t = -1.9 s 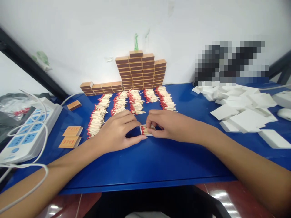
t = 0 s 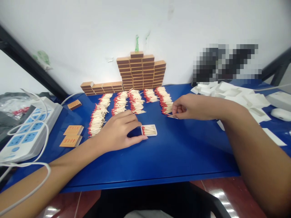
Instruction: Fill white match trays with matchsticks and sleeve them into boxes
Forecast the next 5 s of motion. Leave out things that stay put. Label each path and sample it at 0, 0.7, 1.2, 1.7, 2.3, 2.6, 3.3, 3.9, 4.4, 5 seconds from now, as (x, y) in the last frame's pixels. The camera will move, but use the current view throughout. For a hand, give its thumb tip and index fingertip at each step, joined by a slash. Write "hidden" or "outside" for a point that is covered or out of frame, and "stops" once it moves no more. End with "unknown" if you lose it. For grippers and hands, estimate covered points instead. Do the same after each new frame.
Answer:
small bunch of red-tipped matchsticks: (173, 116) (173, 115) (174, 115) (164, 118) (150, 122) (149, 126) stops
right hand: (173, 118)/(180, 119) (176, 115)/(183, 117) (180, 115)/(184, 116) unknown

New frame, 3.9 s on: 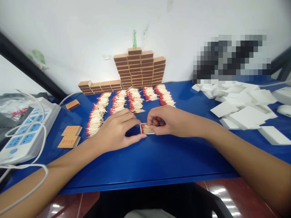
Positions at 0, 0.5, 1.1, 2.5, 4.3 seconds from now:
right hand: (152, 130)/(153, 130) (152, 131)/(153, 130) (152, 131)/(153, 130) (178, 116)/(178, 116) (177, 113)/(179, 117)

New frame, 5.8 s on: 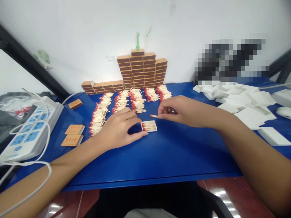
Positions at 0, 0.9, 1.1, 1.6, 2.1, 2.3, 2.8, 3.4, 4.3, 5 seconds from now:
right hand: (160, 117)/(162, 120) (170, 108)/(171, 111) (172, 111)/(170, 113) (168, 112)/(167, 113) (169, 111)/(166, 113) (169, 111)/(165, 112) (167, 111)/(164, 111) (169, 111)/(171, 114) stops

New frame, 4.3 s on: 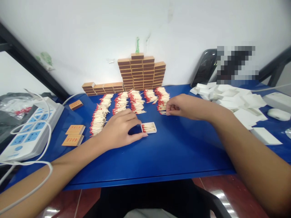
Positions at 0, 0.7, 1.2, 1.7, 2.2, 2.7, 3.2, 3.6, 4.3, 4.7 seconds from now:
small bunch of red-tipped matchsticks: (165, 113) (164, 113) (163, 114) (152, 121) hidden hidden hidden hidden hidden hidden
small bunch of red-tipped matchsticks: hidden hidden hidden hidden hidden (164, 110) (164, 111) (164, 113) (149, 125) hidden
right hand: (168, 113)/(170, 115) (167, 112)/(170, 116) (169, 116)/(171, 117) (156, 124)/(160, 124) (156, 119)/(160, 120) (168, 111)/(165, 113) (166, 111)/(167, 114) (169, 113)/(170, 115) (155, 126)/(156, 128) (164, 111)/(165, 114)

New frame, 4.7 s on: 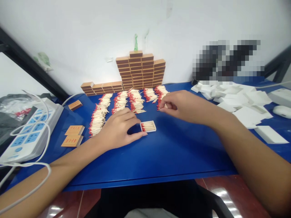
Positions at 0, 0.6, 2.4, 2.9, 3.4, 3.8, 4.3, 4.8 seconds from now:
right hand: (163, 111)/(165, 113) (167, 112)/(168, 114) (166, 113)/(166, 113) (163, 114)/(170, 114) (163, 113)/(166, 112) (165, 112)/(166, 112) (160, 115)/(165, 115) (162, 117)/(168, 119)

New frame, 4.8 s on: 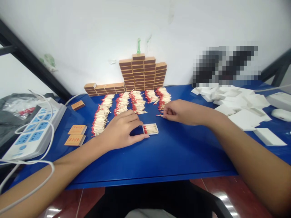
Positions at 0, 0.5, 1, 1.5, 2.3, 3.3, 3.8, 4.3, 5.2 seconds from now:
small bunch of red-tipped matchsticks: (161, 116) (151, 125) (150, 127) (150, 127) hidden hidden hidden hidden hidden
small bunch of red-tipped matchsticks: hidden hidden hidden hidden (166, 111) (165, 112) (165, 112) (161, 114) (150, 125)
right hand: (163, 118)/(169, 120) (156, 127)/(160, 128) (154, 126)/(157, 128) (157, 126)/(158, 127) (171, 111)/(172, 112) (166, 112)/(169, 115) (168, 113)/(168, 115) (166, 115)/(168, 117) (159, 126)/(160, 128)

